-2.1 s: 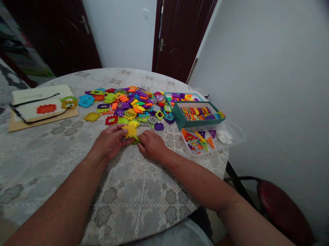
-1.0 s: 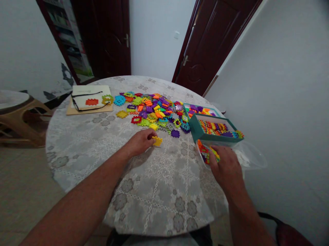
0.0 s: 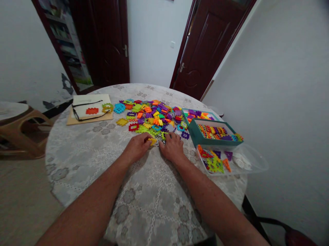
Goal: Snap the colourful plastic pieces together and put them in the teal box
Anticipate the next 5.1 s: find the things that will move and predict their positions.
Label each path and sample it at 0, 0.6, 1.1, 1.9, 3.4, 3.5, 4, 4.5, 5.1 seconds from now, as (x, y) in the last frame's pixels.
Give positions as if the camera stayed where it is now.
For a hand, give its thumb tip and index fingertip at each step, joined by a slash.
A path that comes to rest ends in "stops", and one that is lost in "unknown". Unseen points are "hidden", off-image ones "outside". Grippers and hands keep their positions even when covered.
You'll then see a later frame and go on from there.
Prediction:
stack of square pieces with a yellow face: (153, 142) (153, 144) (160, 149) (160, 152) (160, 153) (160, 153) (162, 154) (159, 147) (154, 137)
teal square piece: hidden (167, 145) (170, 142) (161, 147) hidden hidden hidden hidden hidden
left hand: (150, 142)/(153, 141) (152, 142)/(153, 142) (159, 149)/(159, 149) (158, 152)/(160, 148) (157, 155)/(157, 151) (157, 154)/(157, 149) (160, 157)/(161, 152) (157, 151)/(159, 142) (153, 140)/(151, 133)
right hand: (160, 142)/(164, 136) (175, 149)/(169, 143) (174, 144)/(171, 140) (167, 152)/(161, 146) (174, 148)/(169, 145) (173, 148)/(171, 144) (173, 147)/(171, 148) (167, 152)/(162, 146) (156, 168)/(159, 164)

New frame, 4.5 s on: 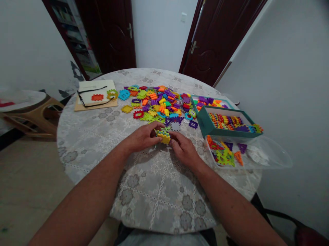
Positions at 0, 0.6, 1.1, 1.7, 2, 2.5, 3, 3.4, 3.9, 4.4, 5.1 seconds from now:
stack of square pieces with a yellow face: (164, 136) (158, 125) (161, 125) (167, 139) (167, 142) (166, 140) (169, 140) (206, 121) hidden hidden (257, 129)
left hand: (161, 139)/(164, 131) (157, 128)/(156, 120) (159, 128)/(156, 121) (164, 142)/(167, 137) (162, 145)/(168, 136) (163, 145)/(169, 138) (162, 144)/(172, 130) (166, 141)/(171, 133) (164, 141)/(169, 136) (161, 135)/(166, 132) (159, 136)/(164, 132)
right hand: (172, 141)/(167, 134) (160, 157)/(164, 152) (163, 152)/(167, 147) (181, 135)/(177, 135) (173, 140)/(169, 138) (170, 143)/(166, 139) (167, 147)/(166, 137) (203, 123)/(204, 117) (239, 125)/(240, 122) (239, 122)/(243, 120) (170, 138)/(172, 135)

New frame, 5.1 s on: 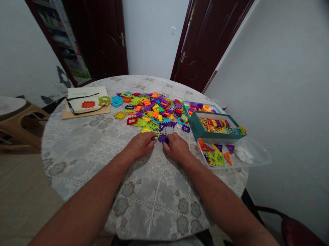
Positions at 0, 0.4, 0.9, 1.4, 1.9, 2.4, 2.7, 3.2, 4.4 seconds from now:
solid purple square piece: (163, 139) (157, 145) (159, 142) (159, 143) (160, 142) (158, 143) stops
grey square piece: (169, 131) (169, 131) (169, 135) (168, 139) (166, 136) (158, 140) hidden hidden hidden
purple square window piece: (171, 124) (171, 124) (171, 124) (171, 124) (171, 124) (171, 124) (167, 128) (167, 131) (156, 140)
left hand: (154, 142)/(158, 138) (155, 146)/(159, 144) (156, 144)/(157, 143) (157, 143)/(159, 143) (157, 143)/(160, 143) (156, 144)/(160, 142) (156, 144)/(156, 145) (156, 144)/(158, 143) (155, 145)/(156, 145)
right hand: (165, 144)/(167, 140) (163, 146)/(161, 149) (166, 139)/(168, 135) (168, 143)/(167, 133) (169, 140)/(168, 132) (164, 142)/(158, 141) (168, 136)/(169, 127) (172, 136)/(169, 133) (174, 135)/(177, 127)

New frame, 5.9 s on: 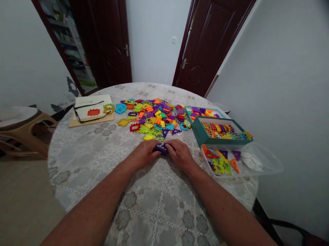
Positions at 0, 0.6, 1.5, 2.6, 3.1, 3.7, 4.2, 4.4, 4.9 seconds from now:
solid purple square piece: (161, 150) (161, 146) (227, 133) (225, 136) stops
yellow ridged block: (149, 138) (149, 138) (149, 138) (151, 139) (156, 147) (160, 146) (162, 145) (164, 146) (165, 146)
stack of purple and orange triangle pieces: hidden hidden (166, 131) (166, 131) (164, 142) (167, 150) (169, 148) (170, 148) (174, 149)
left hand: (158, 153)/(163, 147) (161, 149)/(164, 144) (162, 148)/(162, 145) (150, 145)/(150, 137) (156, 151)/(158, 145) (160, 151)/(161, 147) (164, 151)/(163, 148) (164, 150)/(164, 150) (163, 152)/(167, 142)
right hand: (166, 145)/(163, 145) (164, 150)/(161, 141) (227, 134)/(229, 131) (171, 129)/(176, 126) (167, 141)/(166, 138) (171, 150)/(169, 149) (173, 148)/(170, 142) (173, 150)/(167, 138) (178, 151)/(176, 147)

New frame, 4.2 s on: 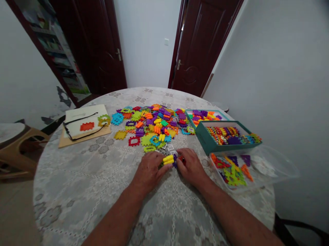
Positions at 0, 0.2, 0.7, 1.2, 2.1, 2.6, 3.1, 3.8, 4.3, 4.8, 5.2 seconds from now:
yellow ridged block: (168, 160) (170, 160) (171, 160) (167, 156) (156, 158) (153, 155) stops
stack of purple and orange triangle pieces: (175, 160) (177, 160) (180, 161) (182, 158) (178, 159) (174, 166) (174, 166) (171, 175) (172, 176) (170, 179) (171, 179)
left hand: (171, 166)/(169, 161) (171, 164)/(170, 164) (169, 167)/(173, 155) (166, 165)/(169, 156) (158, 165)/(158, 157) (170, 170)/(171, 164) (168, 172)/(169, 166) (163, 183)/(167, 178) (164, 182)/(169, 173) (163, 185)/(165, 185) (165, 182)/(167, 180)
right hand: (179, 160)/(176, 154) (180, 163)/(173, 150) (186, 163)/(183, 158) (190, 153)/(184, 149) (181, 165)/(181, 165) (177, 170)/(176, 171) (180, 173)/(173, 164) (181, 175)/(174, 165) (182, 174)/(175, 174) (175, 167)/(165, 162) (177, 172)/(175, 173)

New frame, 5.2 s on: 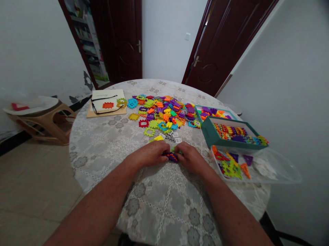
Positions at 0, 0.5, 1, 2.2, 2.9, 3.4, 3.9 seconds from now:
stack of purple and orange triangle pieces: (172, 157) (171, 154) (172, 155) (176, 151) (207, 139) (247, 167) (250, 171)
left hand: (166, 159)/(168, 158) (167, 156)/(168, 154) (167, 157)/(168, 154) (169, 152)/(174, 140) (165, 136)/(167, 131) (156, 134)/(157, 129) unknown
right hand: (178, 154)/(176, 155) (178, 146)/(172, 141) (177, 150)/(175, 148) (178, 148)/(176, 147) (203, 145)/(199, 137) (247, 166)/(247, 161) (184, 156)/(178, 145)

